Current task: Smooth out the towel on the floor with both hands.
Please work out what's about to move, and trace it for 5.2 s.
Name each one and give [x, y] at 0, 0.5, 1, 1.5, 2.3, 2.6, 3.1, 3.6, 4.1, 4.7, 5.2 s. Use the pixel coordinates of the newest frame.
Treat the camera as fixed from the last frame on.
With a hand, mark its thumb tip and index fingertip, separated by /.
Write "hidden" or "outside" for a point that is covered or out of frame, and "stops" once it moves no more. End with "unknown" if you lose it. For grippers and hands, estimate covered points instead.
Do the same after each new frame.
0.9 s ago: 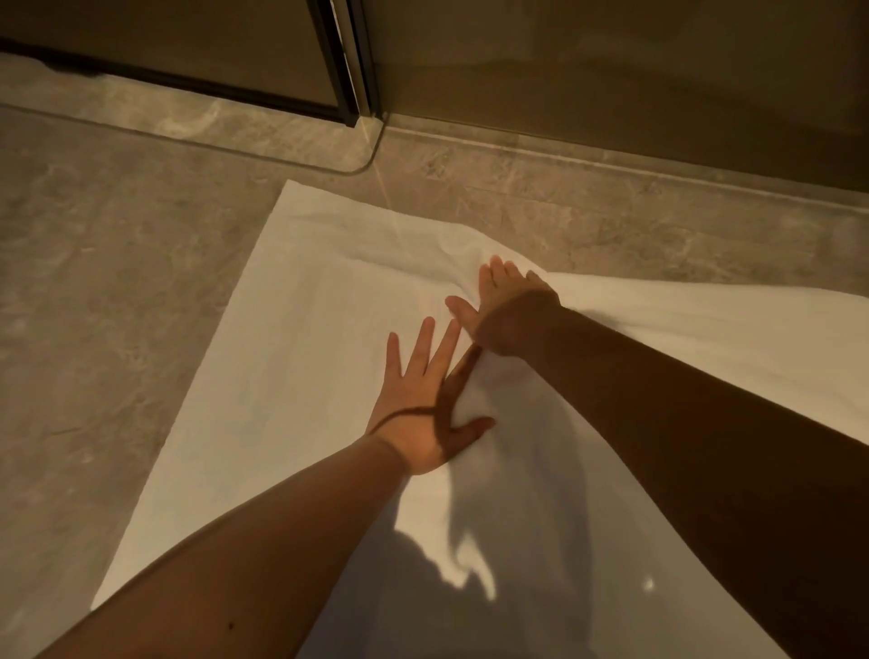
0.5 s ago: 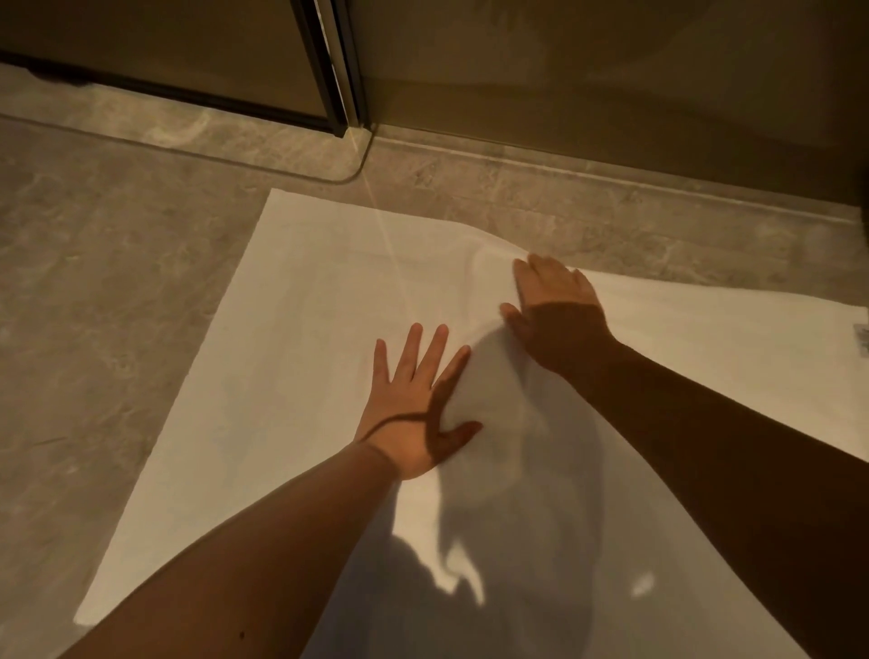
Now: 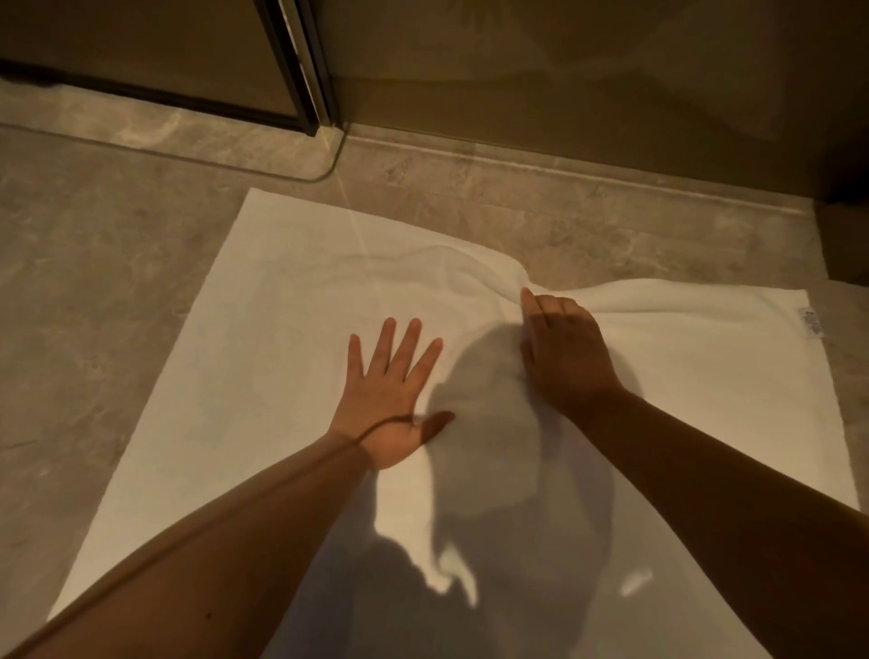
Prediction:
white towel: [482, 448] [482, 448] [476, 434] [475, 435] [492, 430] [475, 426] [464, 428] [471, 438] [501, 428] [512, 428] [518, 428]
left hand: [453, 406]/[435, 334] [450, 412]/[431, 337] [449, 402]/[431, 329] [476, 419]/[462, 347] [489, 425]/[474, 347] [488, 424]/[472, 350] [488, 463]/[466, 397] [500, 488]/[467, 404] [519, 470]/[501, 401] [506, 460]/[501, 398] [491, 479]/[477, 395]
right hand: [529, 342]/[531, 303] [518, 302]/[537, 251] [515, 365]/[537, 306] [525, 348]/[556, 286] [500, 294]/[526, 243] [578, 369]/[600, 317] [631, 510]/[671, 438] [634, 539]/[667, 459] [672, 535]/[702, 453] [669, 529]/[701, 445] [656, 527]/[695, 436]

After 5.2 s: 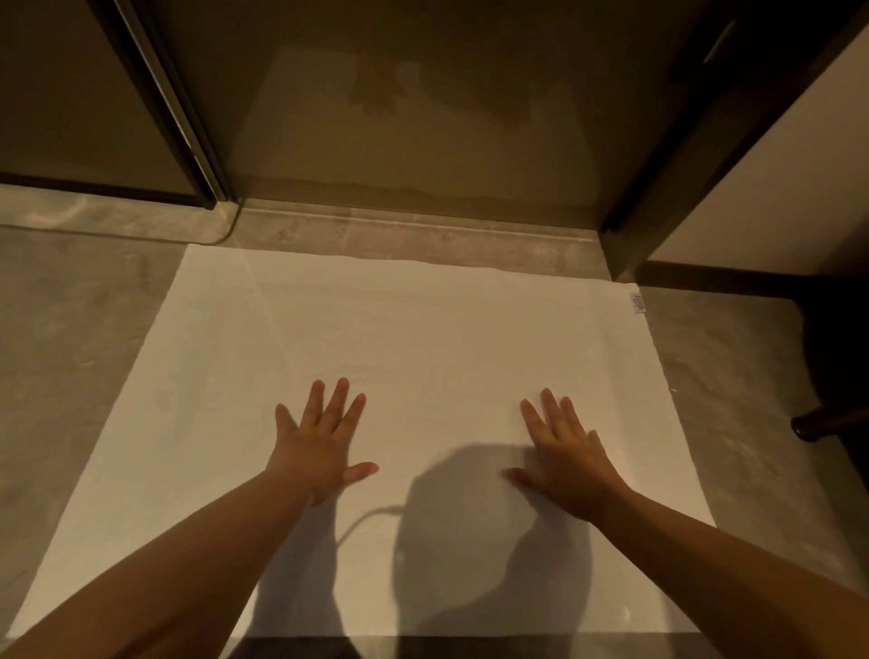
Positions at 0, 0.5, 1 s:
left hand: [375, 461]/[359, 394] [366, 476]/[339, 382] [358, 483]/[328, 380]
right hand: [504, 472]/[527, 400] [479, 488]/[503, 393] [477, 482]/[497, 390]

